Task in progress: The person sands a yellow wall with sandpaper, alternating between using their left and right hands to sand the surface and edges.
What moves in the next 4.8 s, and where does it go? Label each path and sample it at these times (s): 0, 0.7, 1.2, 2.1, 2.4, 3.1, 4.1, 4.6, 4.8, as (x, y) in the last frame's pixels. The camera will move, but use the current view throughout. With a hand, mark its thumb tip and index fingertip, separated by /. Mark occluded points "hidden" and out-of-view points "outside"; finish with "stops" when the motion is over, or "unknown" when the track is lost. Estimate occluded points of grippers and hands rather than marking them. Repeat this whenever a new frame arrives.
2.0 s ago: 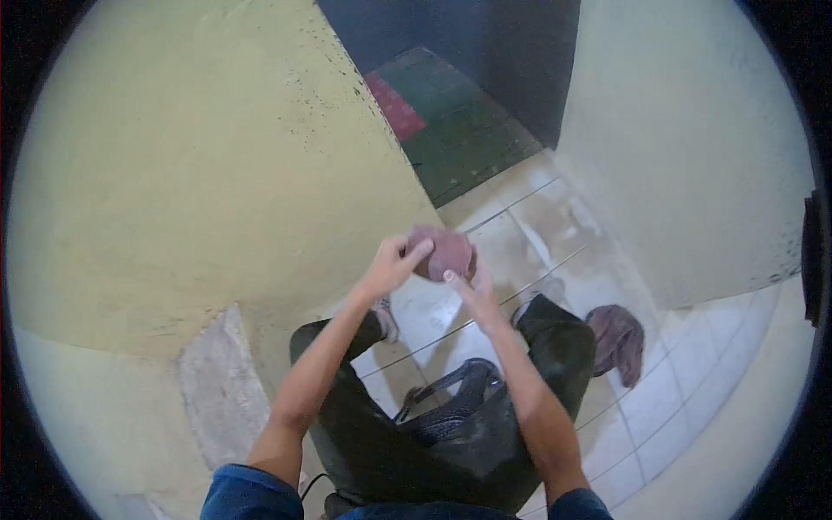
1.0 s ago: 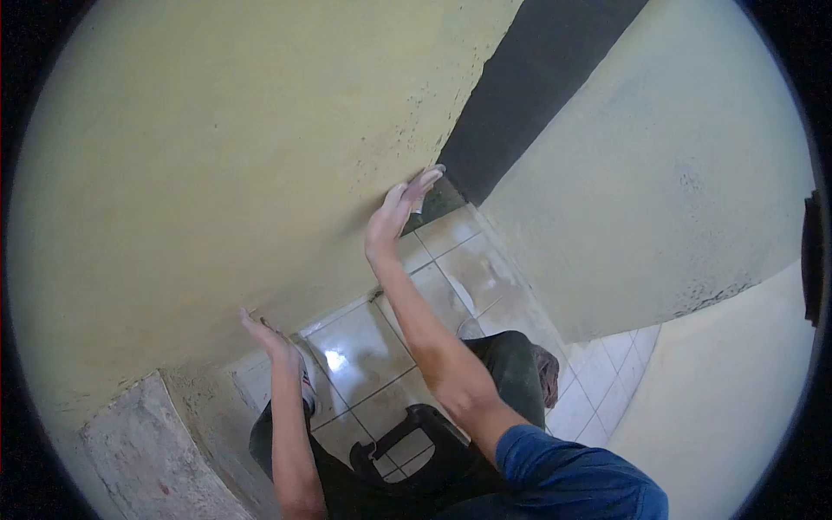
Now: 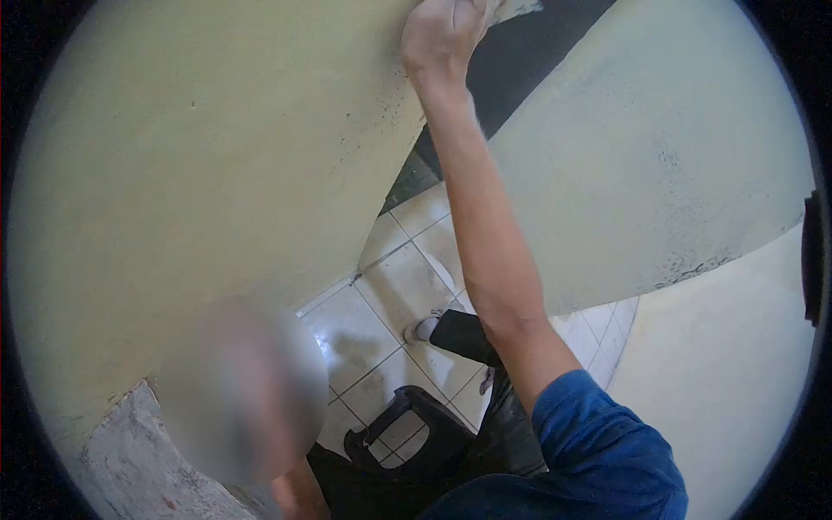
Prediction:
sheet of sandpaper: (501, 8) (466, 55) (475, 61) (403, 174) (400, 79) (388, 173) (374, 118) (379, 75) (354, 197)
left hand: (212, 314)/(210, 305) (213, 313)/(215, 304) (211, 318)/(219, 305) (202, 324)/(217, 307) (196, 327)/(213, 311) (202, 325)/(213, 309) (198, 323)/(211, 308) (192, 328)/(209, 308) (201, 334)/(213, 314)
right hand: outside (405, 30)/(426, 4) (423, 93)/(458, 73) (391, 156)/(409, 157) (340, 84)/(388, 32) (361, 165)/(399, 147) (329, 132)/(380, 94) (316, 86)/(379, 40) (328, 193)/(369, 175)

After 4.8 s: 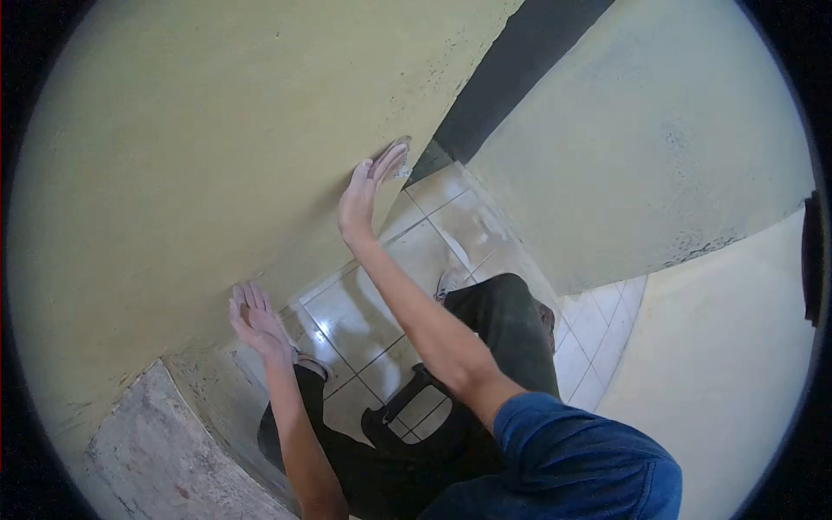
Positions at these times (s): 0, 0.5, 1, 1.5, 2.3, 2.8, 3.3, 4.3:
sheet of sandpaper: (393, 159) (393, 158) (398, 213) (425, 215) (448, 35) (411, 37) (449, 67) outside
left hand: (226, 302)/(237, 284) (227, 347)/(215, 329) (392, 225)/(388, 232) (438, 260)/(465, 200) (427, 52)/(475, 22) (404, 79)/(427, 19) (436, 92)/(465, 63) (473, 36)/(505, 4)
right hand: (368, 153)/(406, 139) (359, 185)/(375, 149) (406, 266)/(403, 239) (432, 225)/(418, 232) (484, 186)/(465, 179) (480, 188)/(463, 182) (387, 303)/(380, 292) (398, 305)/(393, 297)

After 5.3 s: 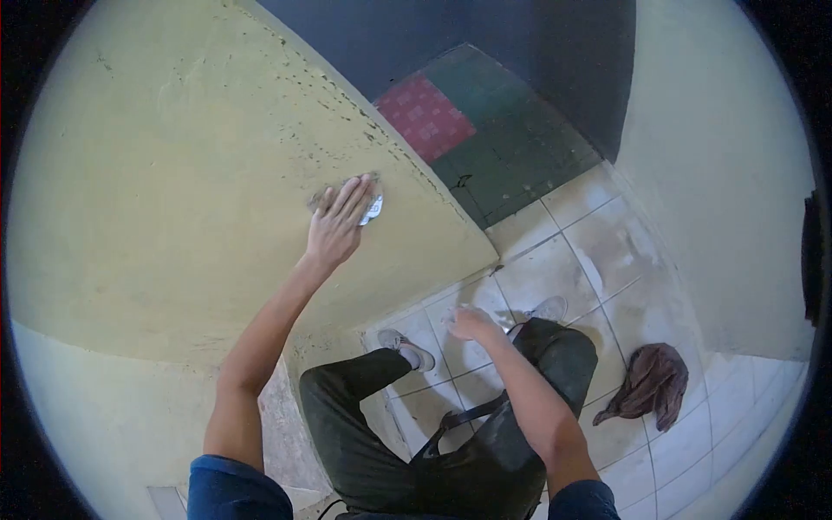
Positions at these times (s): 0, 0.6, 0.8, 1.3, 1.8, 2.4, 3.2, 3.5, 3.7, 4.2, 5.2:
sheet of sandpaper: (348, 200) (355, 217) (256, 140) (301, 167) (344, 184) (342, 166) (292, 123) (303, 139) (250, 79) (246, 47) (392, 190)
left hand: (353, 219)/(367, 185) (358, 234)/(374, 204) (271, 161)/(274, 118) (309, 186)/(321, 148) (355, 204)/(363, 169) (345, 185)/(363, 149) (315, 141)/(318, 96) (312, 160)/(324, 119) (281, 96)/(276, 48) (288, 74)/(289, 30) (394, 214)/(413, 187)
right hand: (442, 321)/(452, 306) (440, 325)/(451, 315) (437, 330)/(447, 319) (438, 335)/(449, 326) (436, 328)/(446, 320) (435, 329)/(445, 319) (416, 328)/(430, 319) (427, 330)/(434, 325) (417, 332)/(426, 327) (420, 330)/(432, 324) (416, 298)/(422, 292)

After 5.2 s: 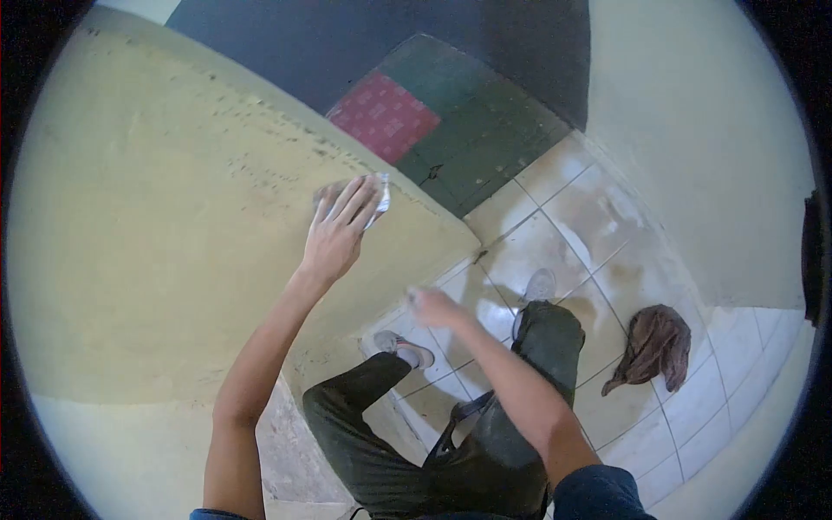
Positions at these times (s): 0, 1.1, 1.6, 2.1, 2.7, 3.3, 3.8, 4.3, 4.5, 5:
sheet of sandpaper: (354, 201) (278, 175) (280, 170) (296, 145) (157, 105) (240, 133) (301, 157) (299, 157) (358, 187) (403, 213)
left hand: (360, 225)/(374, 194) (145, 122)/(117, 73) (116, 140)/(92, 80) (110, 130)/(108, 74) (105, 135)/(95, 85) (107, 142)/(92, 66) (84, 110)/(94, 54) (93, 108)/(98, 53) (90, 109)/(97, 52) (85, 114)/(96, 54)
right hand: (400, 302)/(405, 294) (262, 189)/(291, 146) (249, 187)/(274, 145) (262, 159)/(302, 118) (138, 137)/(142, 79) (149, 115)/(163, 59) (266, 171)/(304, 137) (259, 184)/(288, 140) (338, 176)/(377, 162) (381, 193)/(412, 185)

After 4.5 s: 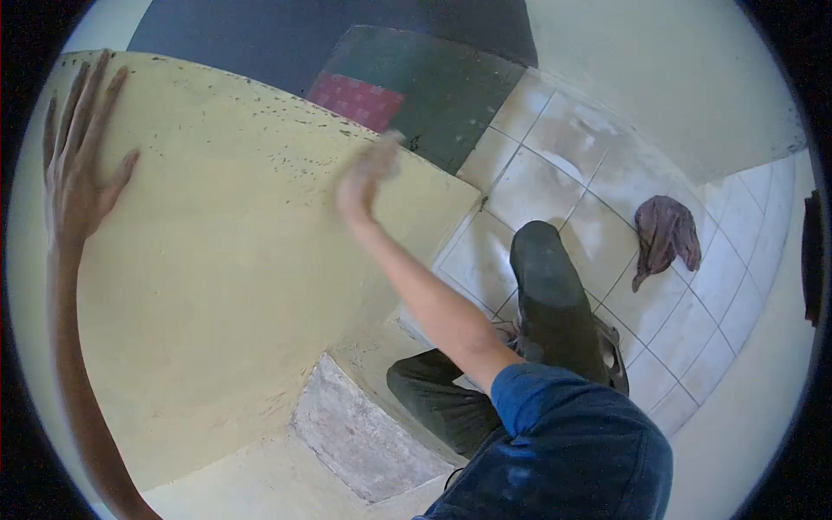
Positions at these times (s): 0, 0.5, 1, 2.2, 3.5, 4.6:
sheet of sandpaper: (378, 157) (417, 173) (379, 166) (358, 166) (218, 125) (197, 140)
right hand: (359, 153)/(388, 133) (393, 162)/(416, 148) (357, 172)/(384, 143) (336, 171)/(363, 138) (193, 172)/(195, 115) (186, 197)/(179, 134)

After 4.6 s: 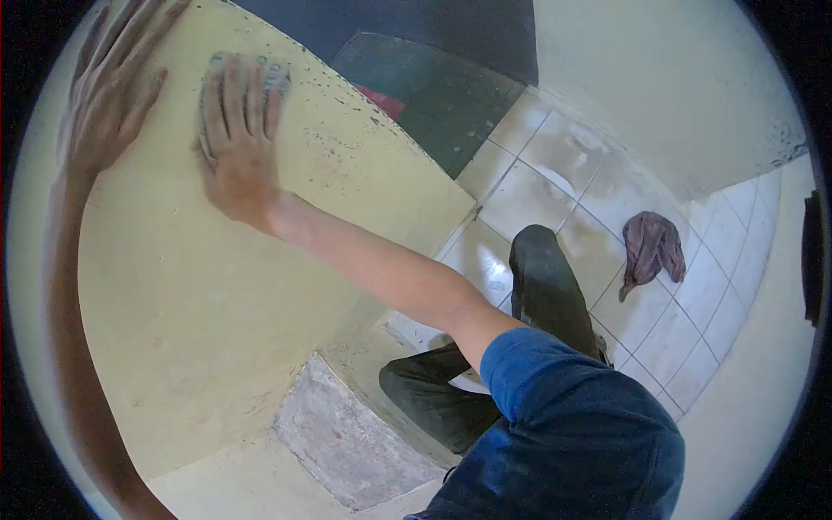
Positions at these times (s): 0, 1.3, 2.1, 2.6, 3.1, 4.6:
sheet of sandpaper: (244, 91) (368, 129) (373, 95) (423, 155) (407, 162) (268, 35)
left hand: (144, 59)/outside (136, 61)/(166, 8) (139, 65)/(167, 12) (141, 58)/outside (144, 54)/outside (149, 52)/outside
right hand: (219, 149)/(228, 80) (342, 143)/(365, 108) (344, 115)/(369, 72) (405, 145)/(420, 129) (391, 170)/(411, 146) (232, 81)/(246, 13)

